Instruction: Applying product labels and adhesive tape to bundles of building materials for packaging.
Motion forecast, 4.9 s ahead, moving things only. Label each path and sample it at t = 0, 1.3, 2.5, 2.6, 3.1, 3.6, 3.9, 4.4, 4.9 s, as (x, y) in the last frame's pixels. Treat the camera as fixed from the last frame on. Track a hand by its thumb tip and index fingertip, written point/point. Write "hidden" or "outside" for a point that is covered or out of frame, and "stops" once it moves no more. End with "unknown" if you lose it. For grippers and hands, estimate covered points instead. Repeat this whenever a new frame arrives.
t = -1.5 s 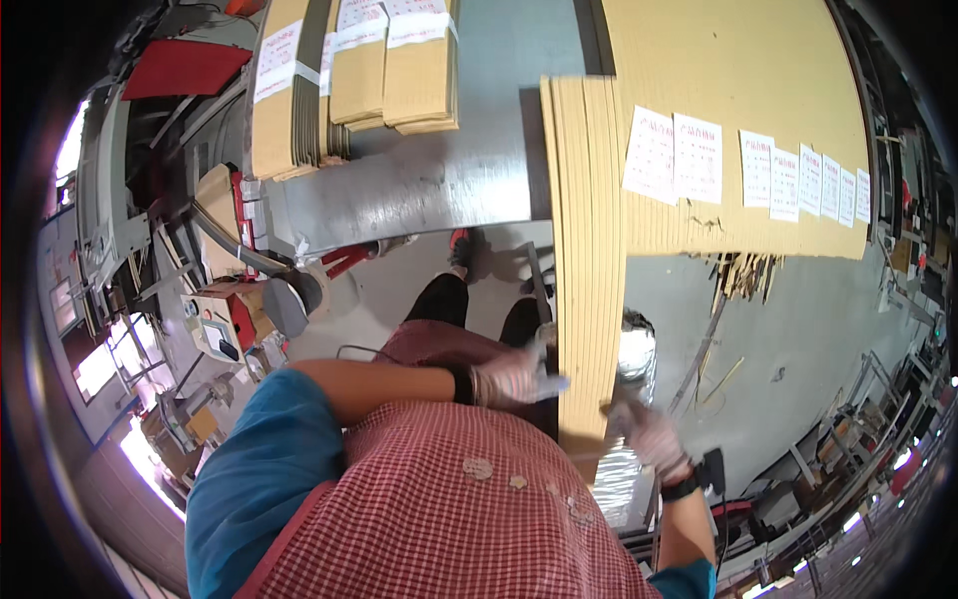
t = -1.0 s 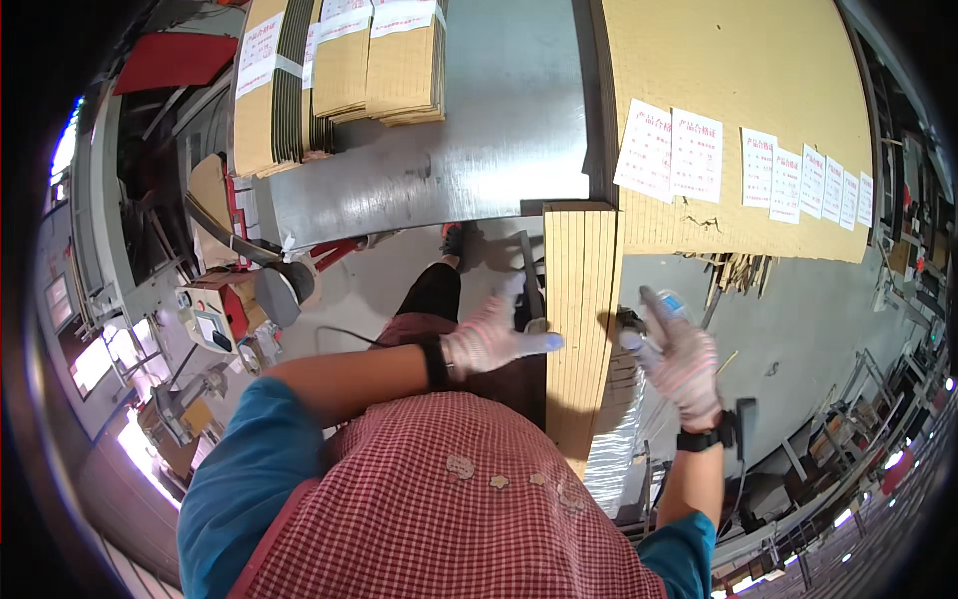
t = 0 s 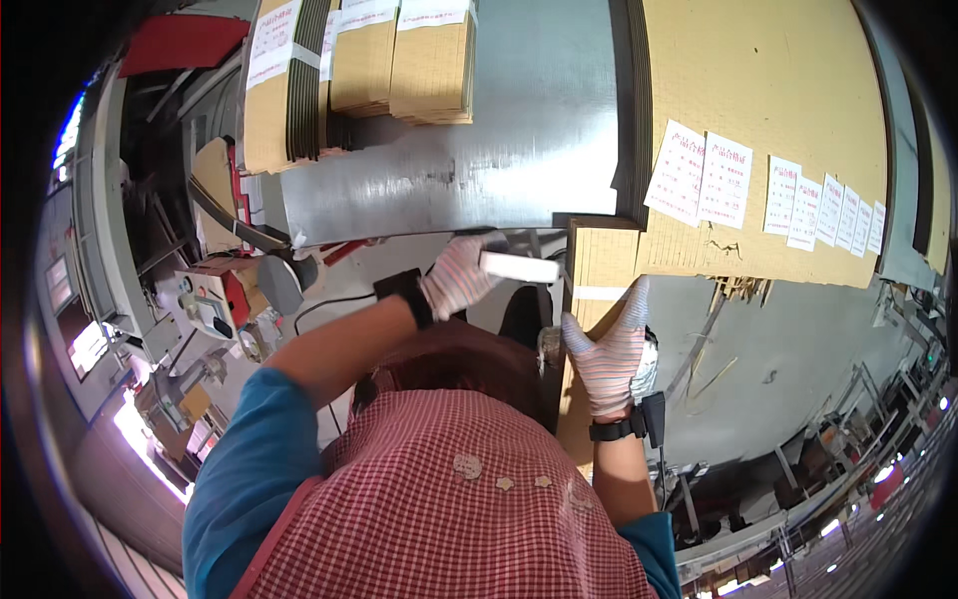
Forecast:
taped bundle of long tan strips: (594, 326) (480, 380) (444, 469) (446, 471) (449, 474) (442, 470) (433, 456) (471, 456) (461, 455)
roll of white tape: (519, 267) (514, 500) (589, 442) (595, 448) stops
left hand: (522, 265)/(524, 257) (461, 292)/(484, 300) (436, 495)/(451, 480) (439, 499)/(452, 484) (433, 509)/(450, 497) (423, 500)/(440, 491) (415, 493)/(432, 483) (461, 472)/(487, 438) (447, 475)/(473, 426)
right hand: (564, 324)/(640, 285) (486, 513)/(509, 487) (573, 443)/(614, 442) (515, 486)/(556, 458) (441, 508)/(462, 483) (431, 515)/(438, 494) (433, 496)/(430, 476) (460, 500)/(447, 490) (474, 489)/(492, 435)

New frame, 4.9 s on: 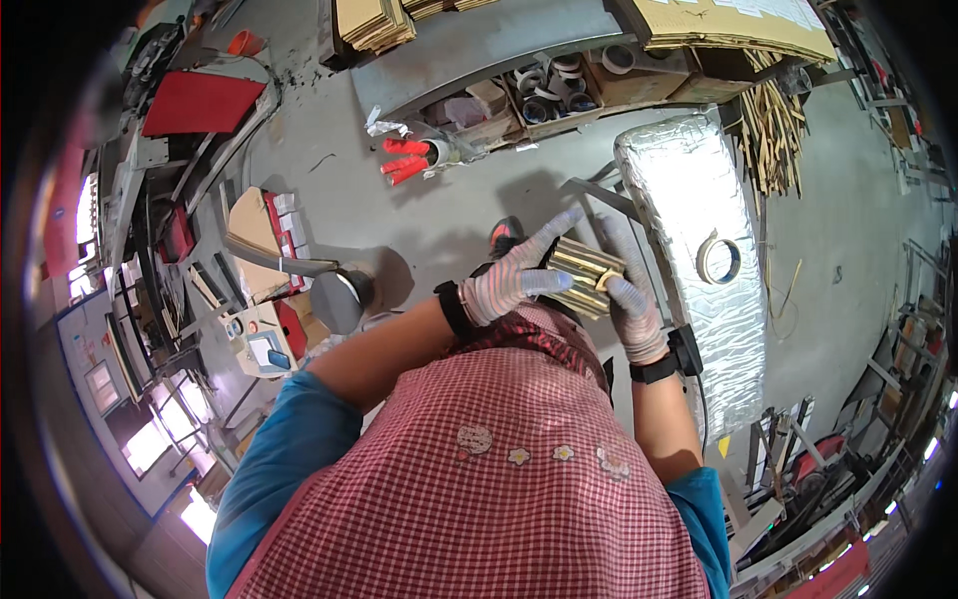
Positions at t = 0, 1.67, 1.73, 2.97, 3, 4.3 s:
taped bundle of long tan strips: (581, 279) (620, 315) (615, 315) (632, 342) (635, 341) (593, 315)
left hand: (573, 275)/(584, 219) (632, 314)/(639, 331) (631, 322)/(637, 342) (615, 351)/(677, 271) (628, 370)/(702, 278) (595, 314)/(603, 339)
right hand: (614, 279)/(608, 223) (634, 305)/(613, 313) (635, 310)/(613, 317) (598, 448)/(614, 439) (597, 445)/(613, 435) (607, 319)/(595, 330)

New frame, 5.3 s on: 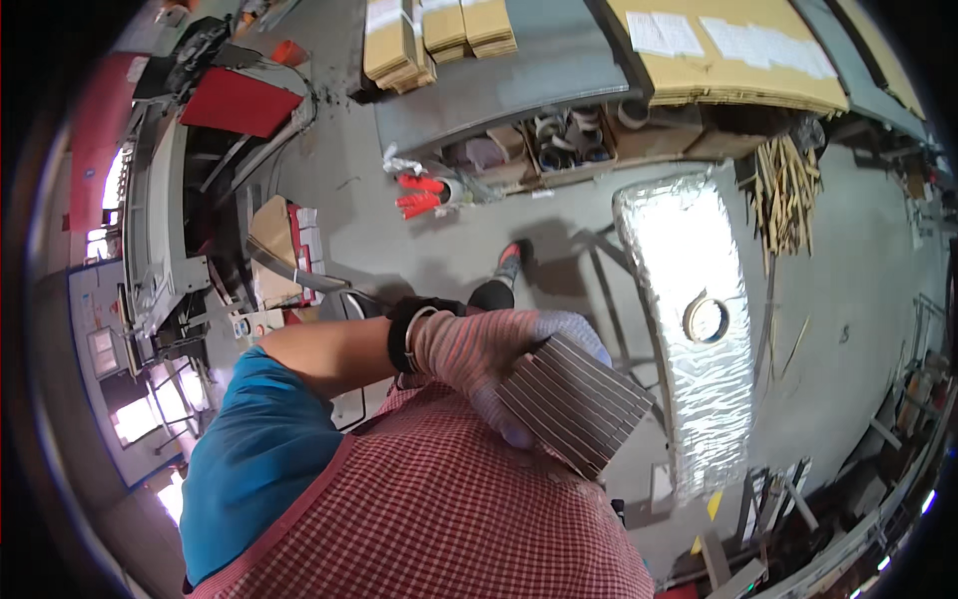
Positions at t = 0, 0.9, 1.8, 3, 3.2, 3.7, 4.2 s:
taped bundle of long tan strips: (576, 407) (609, 203) (574, 158) (588, 183) (523, 137) outside outside
left hand: (510, 447)/(604, 368) (543, 107)/(495, 76) (525, 101)/(528, 85) (547, 136)/(561, 142) outside outside (456, 108)/(482, 110)
right hand: (558, 487)/(577, 472) (708, 370)/(710, 354) (528, 99)/(543, 94) (634, 195)/(637, 206) (666, 318)/(645, 298) (536, 88)/(544, 72) (484, 5)/(482, 1)

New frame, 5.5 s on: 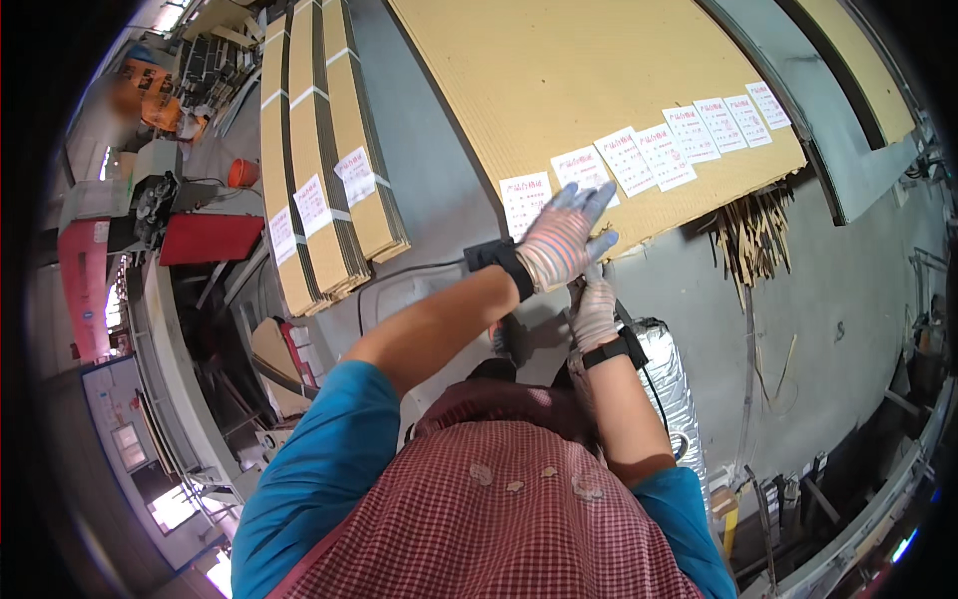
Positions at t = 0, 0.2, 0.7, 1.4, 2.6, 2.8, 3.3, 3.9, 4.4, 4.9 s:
roll of white tape: (677, 446) (677, 446) (657, 448) (624, 451) (581, 330) hidden hidden hidden (559, 350) hidden
bundle of long tan strips: (476, 97) (496, 147) (535, 215) (536, 221) (536, 221) (551, 231) (562, 244) (576, 269) stops
white product label with red print: (525, 204) (552, 254) (572, 287) (576, 286) (576, 286) (580, 294) (616, 395) (629, 455) (637, 473) hidden
left hand: (606, 235)/(599, 189) (534, 250)/(524, 230) (578, 304)/(578, 305) (554, 440)/(554, 404) (571, 324)/(579, 308) (582, 345)/(571, 317) (591, 367)/(594, 357) (560, 306)/(571, 305) (537, 335)/(529, 329) (583, 342)/(571, 318)
right hand: (580, 264)/(592, 249) (606, 307)/(611, 293) (676, 422)/(705, 405) (615, 472)/(599, 449) (550, 341)/(561, 328) (604, 287)/(607, 285) (642, 390)/(642, 369) (615, 290)/(600, 276) (576, 345)/(604, 289) (607, 295)/(610, 292)

